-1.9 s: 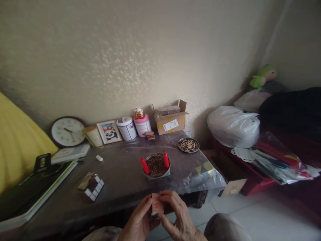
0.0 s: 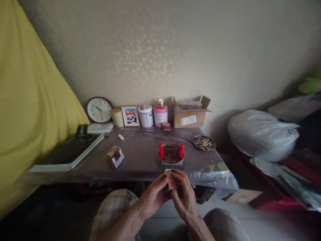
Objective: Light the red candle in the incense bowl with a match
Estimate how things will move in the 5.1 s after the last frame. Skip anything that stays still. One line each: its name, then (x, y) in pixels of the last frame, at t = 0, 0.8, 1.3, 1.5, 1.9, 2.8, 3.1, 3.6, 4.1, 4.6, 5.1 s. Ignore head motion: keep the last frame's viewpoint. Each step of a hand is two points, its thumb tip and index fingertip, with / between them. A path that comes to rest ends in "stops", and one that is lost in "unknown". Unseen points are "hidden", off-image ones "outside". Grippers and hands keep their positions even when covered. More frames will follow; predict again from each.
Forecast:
small red-brown matchbox: (171, 180) (166, 192) (166, 200) (166, 199) (166, 193) (165, 189) (165, 188) (163, 186) (163, 186) (166, 181) (168, 181)
left hand: (168, 178)/(172, 174) (167, 183)/(172, 183) (169, 189)/(176, 195) (169, 188)/(176, 192) (166, 185)/(172, 181) (166, 182)/(170, 176) (166, 182)/(171, 175) (164, 179)/(167, 177) (165, 180)/(168, 175) (169, 182)/(170, 174) (170, 185)/(172, 173)
right hand: (174, 186)/(171, 174) (175, 184)/(171, 185) (176, 195)/(173, 200) (175, 194)/(173, 198) (178, 187)/(180, 190) (177, 181)/(177, 183) (176, 182)/(176, 183) (176, 182)/(175, 184) (178, 181)/(176, 184) (178, 182)/(175, 184) (179, 183)/(178, 183)

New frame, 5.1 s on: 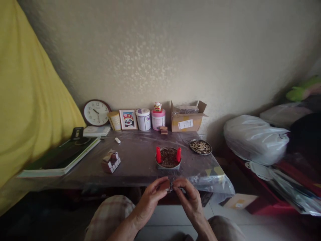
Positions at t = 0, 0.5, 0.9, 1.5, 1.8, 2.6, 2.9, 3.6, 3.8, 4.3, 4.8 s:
small red-brown matchbox: (165, 185) (167, 186) (167, 186) (167, 185) (166, 185) (167, 185) (166, 182) (164, 180) stops
wooden match: (172, 188) (173, 188) (173, 187) (173, 185) (174, 185) (174, 181) (177, 176) (170, 178) stops
left hand: (167, 190)/(169, 178) (168, 188)/(170, 178) (168, 186)/(168, 180) (167, 185)/(168, 179) (166, 184)/(167, 179) (166, 183)/(168, 178) (165, 181)/(167, 176) (163, 179)/(166, 175) (164, 179)/(166, 174) (163, 179)/(166, 175) (162, 177)/(165, 174)
right hand: (176, 188)/(175, 188) (177, 187)/(175, 188) (178, 187)/(176, 187) (178, 186)/(176, 186) (178, 186)/(176, 185) (180, 182)/(179, 182) (184, 177)/(183, 176) (175, 184)/(172, 182) (175, 185)/(172, 182) (176, 185)/(172, 181) (178, 182)/(175, 180)

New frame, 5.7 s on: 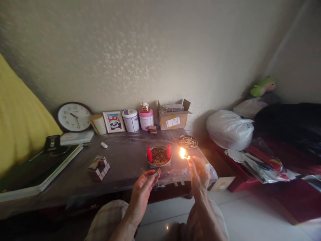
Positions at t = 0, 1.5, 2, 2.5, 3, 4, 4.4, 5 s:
wooden match: (186, 158) (176, 149) (174, 147) (172, 146) (172, 146) (172, 146) (192, 141) (194, 152)
right hand: (190, 160)/(188, 161) (180, 153)/(181, 154) (177, 150)/(177, 151) (176, 148)/(175, 150) (174, 147)/(175, 149) (175, 148)/(175, 149) (199, 143)/(198, 150) (200, 152)/(202, 155)

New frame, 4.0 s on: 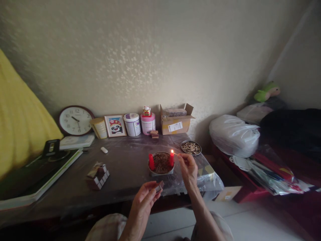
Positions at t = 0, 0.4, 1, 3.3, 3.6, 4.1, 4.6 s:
small red-brown matchbox: (159, 187) (158, 188) (161, 187) (163, 198) (162, 200) (161, 202) (162, 203)
wooden match: (175, 154) (197, 150) (199, 161) hidden hidden hidden hidden
right hand: (179, 156)/(178, 157) (206, 152)/(204, 159) (206, 161)/(208, 165) (167, 205)/(165, 198) (166, 208)/(165, 199) (163, 208)/(161, 196) (165, 208)/(162, 196)

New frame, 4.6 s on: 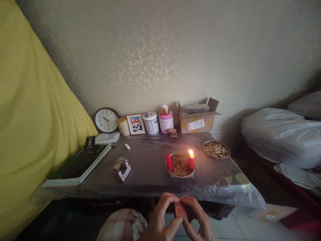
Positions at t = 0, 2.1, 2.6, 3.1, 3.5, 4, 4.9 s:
small red-brown matchbox: (181, 211) hidden hidden (180, 207) (181, 204) stops

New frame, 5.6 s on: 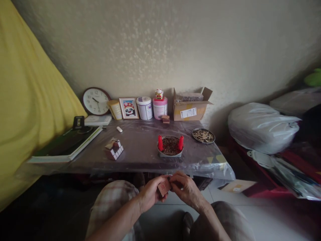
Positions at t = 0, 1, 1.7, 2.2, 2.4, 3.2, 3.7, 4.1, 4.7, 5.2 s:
small red-brown matchbox: (164, 188) (164, 194) (164, 183) (165, 182) (165, 182) (163, 179) (161, 178) (160, 174) (166, 171) (167, 171)
wooden match: hidden hidden (176, 176) (178, 170) (178, 170) (170, 175) (169, 176) (165, 177) (172, 173) (177, 169)
left hand: (166, 178)/(171, 178) (169, 183)/(174, 181) (166, 174)/(171, 170) (166, 175)/(172, 168) (166, 175)/(172, 169) (165, 170)/(169, 167) (164, 168)/(166, 169) (158, 167)/(162, 164) (168, 172)/(168, 163) (169, 172)/(170, 166)
right hand: (173, 184)/(169, 186) (175, 190)/(174, 191) (178, 175)/(177, 177) (182, 173)/(178, 167) (182, 172)/(179, 167) (170, 176)/(168, 176) (171, 175)/(172, 175) (167, 180)/(167, 175) (173, 176)/(173, 172) (182, 168)/(182, 167)

